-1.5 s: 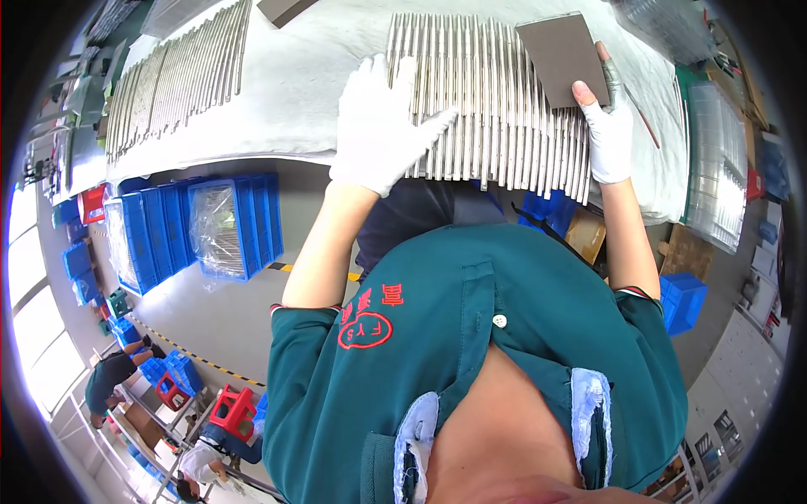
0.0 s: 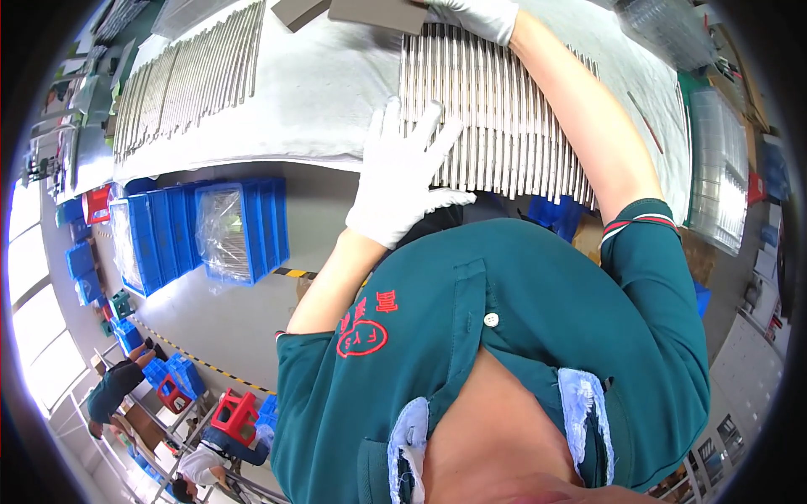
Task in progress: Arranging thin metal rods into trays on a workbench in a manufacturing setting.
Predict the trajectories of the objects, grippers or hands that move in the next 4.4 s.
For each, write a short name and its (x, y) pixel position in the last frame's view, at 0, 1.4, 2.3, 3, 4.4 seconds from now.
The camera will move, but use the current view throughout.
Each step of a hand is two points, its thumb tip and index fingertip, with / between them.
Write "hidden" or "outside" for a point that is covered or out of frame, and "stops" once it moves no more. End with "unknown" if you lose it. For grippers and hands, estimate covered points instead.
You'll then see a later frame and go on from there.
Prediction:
dark gray sanding block: (378, 14) (547, 71) (560, 54) (570, 51) (552, 29)
left hand: (472, 204)/(457, 119) (442, 185)/(458, 149) (460, 201)/(470, 149) (465, 205)/(442, 113) (581, 227)/(608, 184)
right hand: outside (568, 101)/(569, 46) (589, 87)/(587, 36) (581, 75)/(605, 41) (572, 13)/outside

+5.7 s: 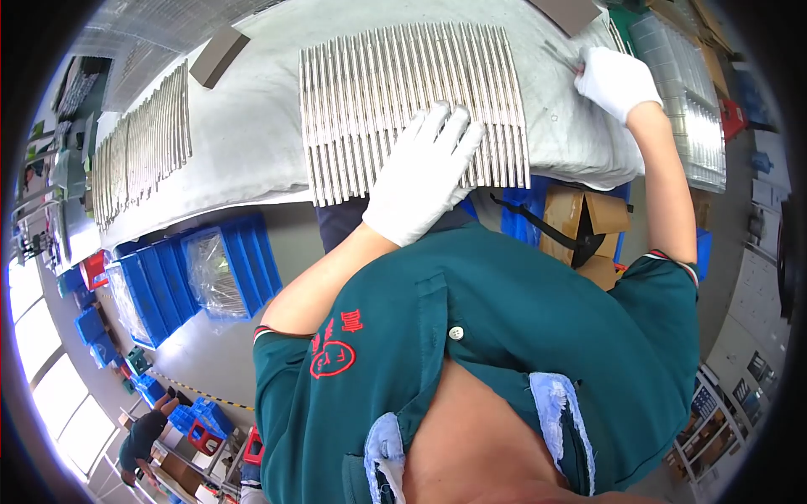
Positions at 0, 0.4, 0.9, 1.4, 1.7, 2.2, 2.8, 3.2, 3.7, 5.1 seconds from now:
dark gray sanding block: (567, 13) (567, 13) (567, 13) (567, 13) (567, 13) (567, 13) (567, 13) (544, 8) (444, 69) (491, 69)
thin flat metal blade: (564, 58) (489, 70) (484, 79) (459, 85) (456, 87) (470, 83) (561, 64) stops
left hand: (463, 183)/(475, 125) (460, 173)/(472, 130) (472, 203)/(482, 151) (482, 204)/(480, 157) stops
right hand: (584, 70)/(590, 70) (519, 80)/(512, 65) (515, 82)/(508, 73) (497, 92)/(495, 82) (494, 90)/(493, 82) (504, 90)/(500, 80) (583, 49)/(602, 31) (549, 21)/outside (484, 86)/(451, 43) (523, 94)/(494, 48)

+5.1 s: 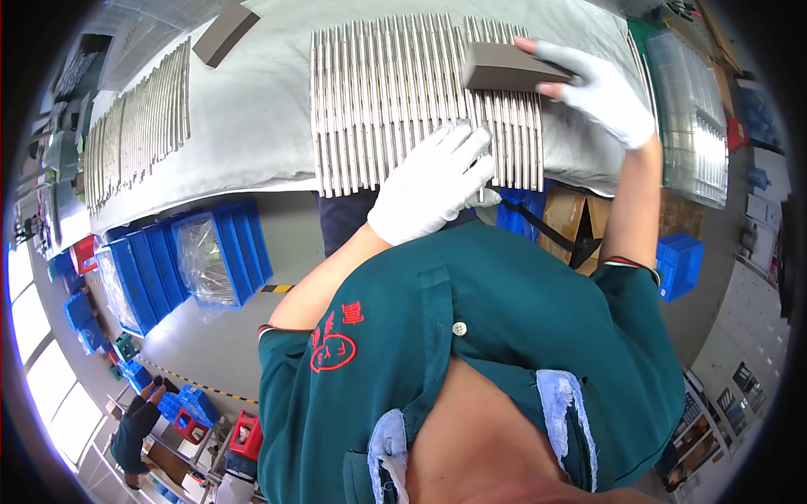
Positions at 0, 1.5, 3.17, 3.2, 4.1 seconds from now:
dark gray sanding block: (514, 68) (471, 53) (464, 104) (442, 108) (347, 121)
left hand: (486, 201)/(487, 160) (381, 128)/(356, 89) (367, 140)/(309, 89) stops
right hand: (541, 96)/(515, 48) (511, 71)/(481, 30) (513, 116)/(492, 68) (490, 118)/(463, 72) (423, 120)/(386, 85)

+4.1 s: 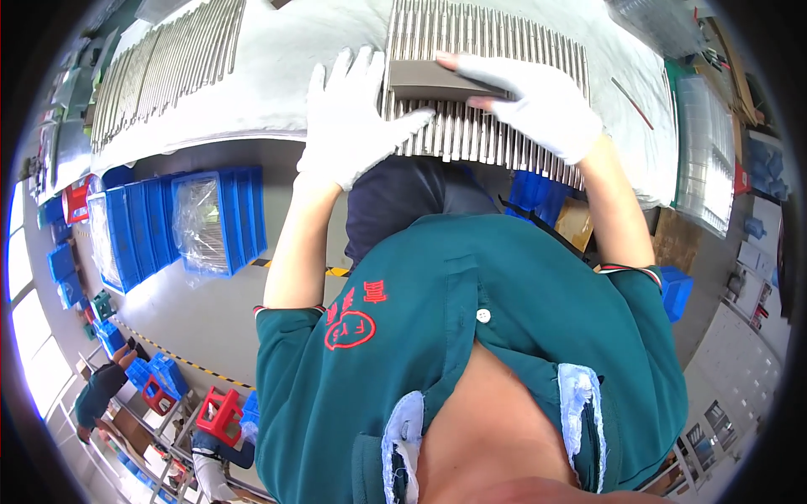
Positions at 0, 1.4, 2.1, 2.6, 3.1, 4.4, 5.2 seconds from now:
dark gray sanding block: (441, 81) (650, 68) (659, 77) (671, 85) (672, 87) (655, 89) (647, 86)
row of thin metal rods: (484, 86) hidden (491, 96) (460, 90) (493, 96) (490, 92) (488, 90)
right hand: (489, 105)/(461, 65) (639, 78)/(677, 87) (648, 86)/(685, 101) (666, 97)/(689, 103) (665, 97)/(689, 106) (653, 92)/(683, 101) (654, 85)/(680, 87)

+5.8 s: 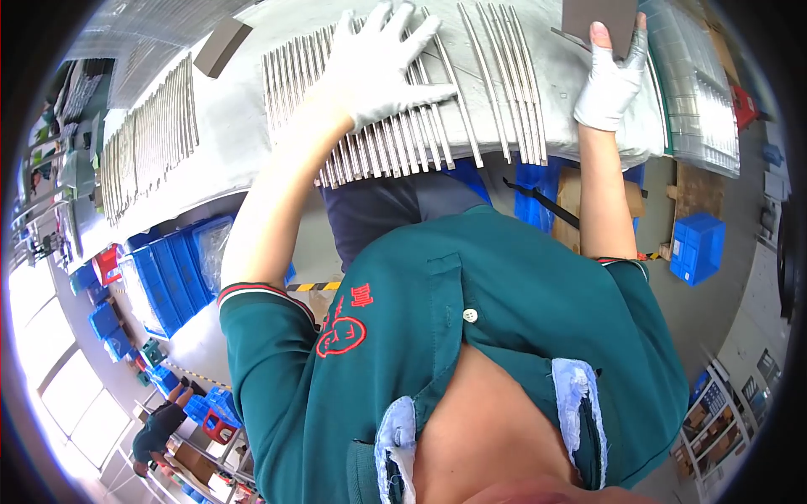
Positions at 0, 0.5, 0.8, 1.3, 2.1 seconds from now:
dark gray sanding block: (598, 21) (531, 15) (536, 13) (536, 13) (524, 3)
row of thin metal rods: (359, 103) (338, 116) stops
single thin metal rod: (455, 88) (452, 78) (407, 91) (308, 135) (474, 151)
left hand: (451, 86)/(429, 14) (490, 161)/(479, 100) (486, 108)/(488, 67) (270, 73)/(298, 69) (472, 158)/(492, 172)
right hand: (595, 25)/(638, 19) (552, 20)/outside (503, 74)/(489, 15) (478, 72)/(470, 44) (531, 26)/outside

